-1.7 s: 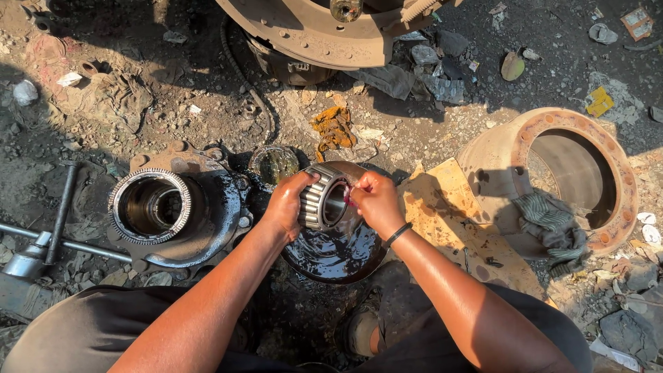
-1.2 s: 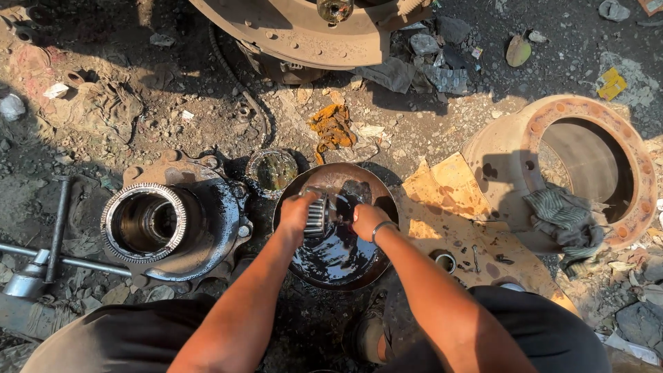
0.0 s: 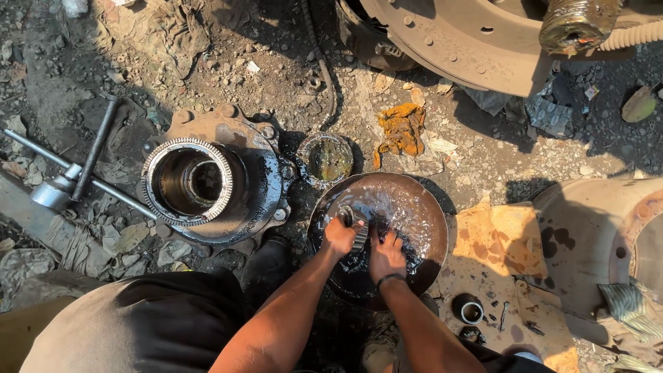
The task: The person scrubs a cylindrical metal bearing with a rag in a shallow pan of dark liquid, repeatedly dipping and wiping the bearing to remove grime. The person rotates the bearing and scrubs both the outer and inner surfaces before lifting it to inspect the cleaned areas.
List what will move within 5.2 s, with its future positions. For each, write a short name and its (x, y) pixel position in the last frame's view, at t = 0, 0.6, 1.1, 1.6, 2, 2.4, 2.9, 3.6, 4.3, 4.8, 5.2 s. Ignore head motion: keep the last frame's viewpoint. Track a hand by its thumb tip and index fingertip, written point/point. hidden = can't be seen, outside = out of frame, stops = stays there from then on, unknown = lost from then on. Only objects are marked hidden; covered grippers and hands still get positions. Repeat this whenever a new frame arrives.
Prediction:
tapered metal roller bearing: (352, 230) (367, 220) (363, 218) (375, 237) (407, 279) (421, 318) (413, 319) (449, 326) (460, 317) (425, 293) (436, 298)
small red rag: hidden (387, 223) (376, 223) (394, 252) (414, 282) stops
left hand: (364, 224)/(350, 220) (372, 227)/(349, 203) (373, 231)/(354, 229) (379, 224)/(361, 224) (420, 227)/(432, 240) (429, 292)/(436, 288) (417, 267)/(431, 279) (468, 365)/(456, 317) (453, 362)/(462, 303) (433, 270)/(436, 261) (443, 272)/(447, 267)
right hand: (379, 250)/(376, 231) (383, 203)/(392, 204) (374, 201)/(375, 207) (401, 226)/(391, 239) (437, 256)/(431, 239) (470, 306)/(426, 285) (405, 355)/(443, 306) (408, 361)/(494, 339) (428, 372)/(486, 272) (427, 323)/(465, 246) (449, 292)/(436, 249)

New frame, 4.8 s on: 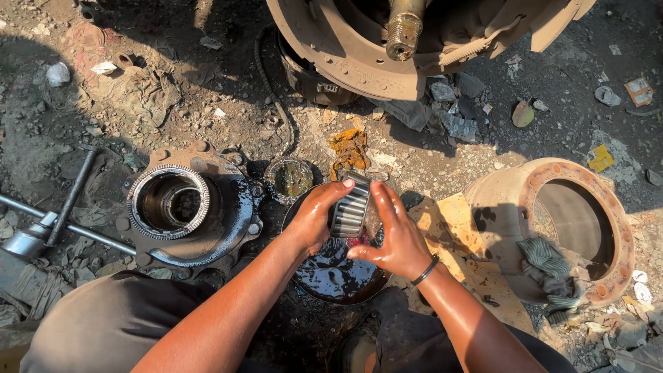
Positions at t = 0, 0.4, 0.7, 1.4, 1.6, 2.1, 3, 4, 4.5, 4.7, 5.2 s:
tapered metal roller bearing: (351, 207) (362, 215) (352, 219) (351, 221) (356, 221) (352, 222) (351, 218) (351, 219) (351, 209) (363, 212) (367, 216)
left hand: (348, 183)/(357, 190) (358, 189)/(368, 198) (350, 189)/(360, 195) (350, 189)/(361, 196) (351, 193)/(360, 201) (349, 191)/(359, 201) (349, 190)/(355, 197) (349, 188)/(358, 196) (344, 182)/(355, 191) (341, 173)/(356, 187) (349, 172)/(370, 195)
right hand: (359, 232)/(378, 185) (372, 213)/(368, 204) (357, 243)/(380, 191) (352, 251)/(369, 192) (369, 214)/(358, 204) (345, 248)/(364, 191) (368, 213)/(357, 219) (347, 247)/(366, 189) (396, 187)/(369, 201) (406, 185)/(368, 189) (411, 209)/(408, 189)

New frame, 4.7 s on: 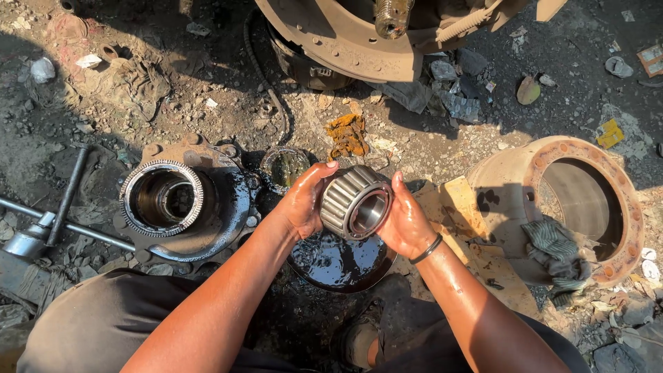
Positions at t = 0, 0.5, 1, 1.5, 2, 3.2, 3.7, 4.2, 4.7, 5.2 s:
tapered metal roller bearing: (356, 202) (360, 206) (380, 205) (376, 204) (376, 205) (386, 203) (385, 205) (387, 190) (391, 192) (403, 199)
left hand: (332, 163)/(349, 177) (339, 161)/(362, 185) (352, 158)/(372, 182) (353, 157)/(363, 173) (355, 156)/(364, 178) (357, 158)/(373, 183) (350, 164)/(373, 185) (362, 166)/(388, 168) (421, 239)/(413, 200) (425, 266)/(421, 223)
right hand: (400, 173)/(362, 178) (405, 198)/(402, 177) (435, 183)/(415, 169) (424, 175)/(404, 181) (421, 174)/(402, 191) (430, 164)/(403, 182) (422, 171)/(401, 180) (431, 168)/(388, 170) (445, 178)/(387, 186) (459, 178)/(397, 179)

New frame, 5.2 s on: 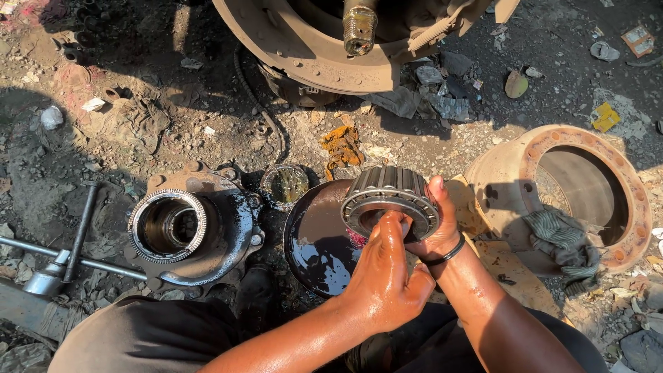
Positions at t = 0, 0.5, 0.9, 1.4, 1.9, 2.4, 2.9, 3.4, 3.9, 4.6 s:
tapered metal roller bearing: (390, 204) (399, 207) (398, 208) (393, 206) (391, 206) (394, 205) (391, 204) (389, 196) (374, 195) (372, 196)
left hand: (416, 268)/(406, 226) (426, 277)/(420, 227) (429, 278)/(420, 224) (428, 270)/(410, 219) (427, 266)/(407, 217) (425, 267)/(415, 203) (421, 267)/(416, 205) (420, 235)/(409, 202) (353, 180)/(367, 184) (351, 189)/(362, 199)
right hand: (443, 178)/(386, 185) (451, 180)/(386, 182) (449, 181)/(393, 201) (443, 177)/(393, 195) (441, 177)/(389, 192) (444, 174)/(391, 190) (443, 178)/(388, 195) (444, 181)/(390, 190) (389, 226)/(405, 145) (354, 232)/(383, 158)

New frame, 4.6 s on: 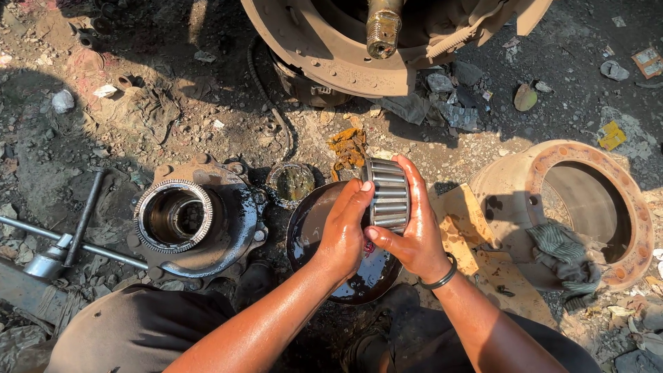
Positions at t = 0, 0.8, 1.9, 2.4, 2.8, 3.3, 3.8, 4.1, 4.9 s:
tapered metal roller bearing: (386, 195) (390, 198) (378, 199) (336, 212) (331, 237) (319, 238) (325, 235) (326, 236) (328, 229)
small red rag: (369, 247) (369, 247) (369, 247) (369, 247) (374, 193) (369, 188) (365, 183) (348, 158) hidden
left hand: (366, 186)/(375, 197) (372, 190)/(384, 199) (377, 196)/(377, 194) (338, 191)/(333, 198) (334, 230)/(328, 230) (313, 213)/(306, 226) (329, 218)/(325, 225) (330, 223)/(330, 219) (324, 218)/(322, 219)
right hand: (368, 229)/(400, 157) (385, 219)/(403, 162) (381, 237)/(403, 162) (368, 220)/(376, 212) (362, 251)/(355, 240) (357, 247)/(352, 232) (345, 240)/(344, 232) (333, 222)/(336, 215) (366, 241)/(360, 225)

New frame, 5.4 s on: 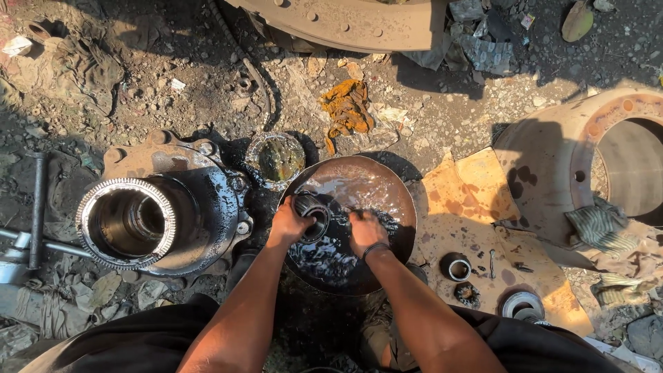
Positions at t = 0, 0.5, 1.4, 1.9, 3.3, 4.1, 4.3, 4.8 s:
small red rag: hidden (318, 216) (321, 211) (322, 209) (330, 229) (329, 227) hidden hidden
left hand: (314, 220)/(294, 196) (314, 220)/(288, 199) (301, 210)/(295, 197) (306, 204)/(300, 202) (318, 205)/(304, 201) stops
right hand: (359, 230)/(354, 214) (328, 216)/(321, 204) (350, 238)/(346, 225) (321, 216)/(330, 204) (336, 221)/(343, 216) (340, 222)/(339, 215) (339, 214)/(336, 207) (336, 223)/(337, 220)

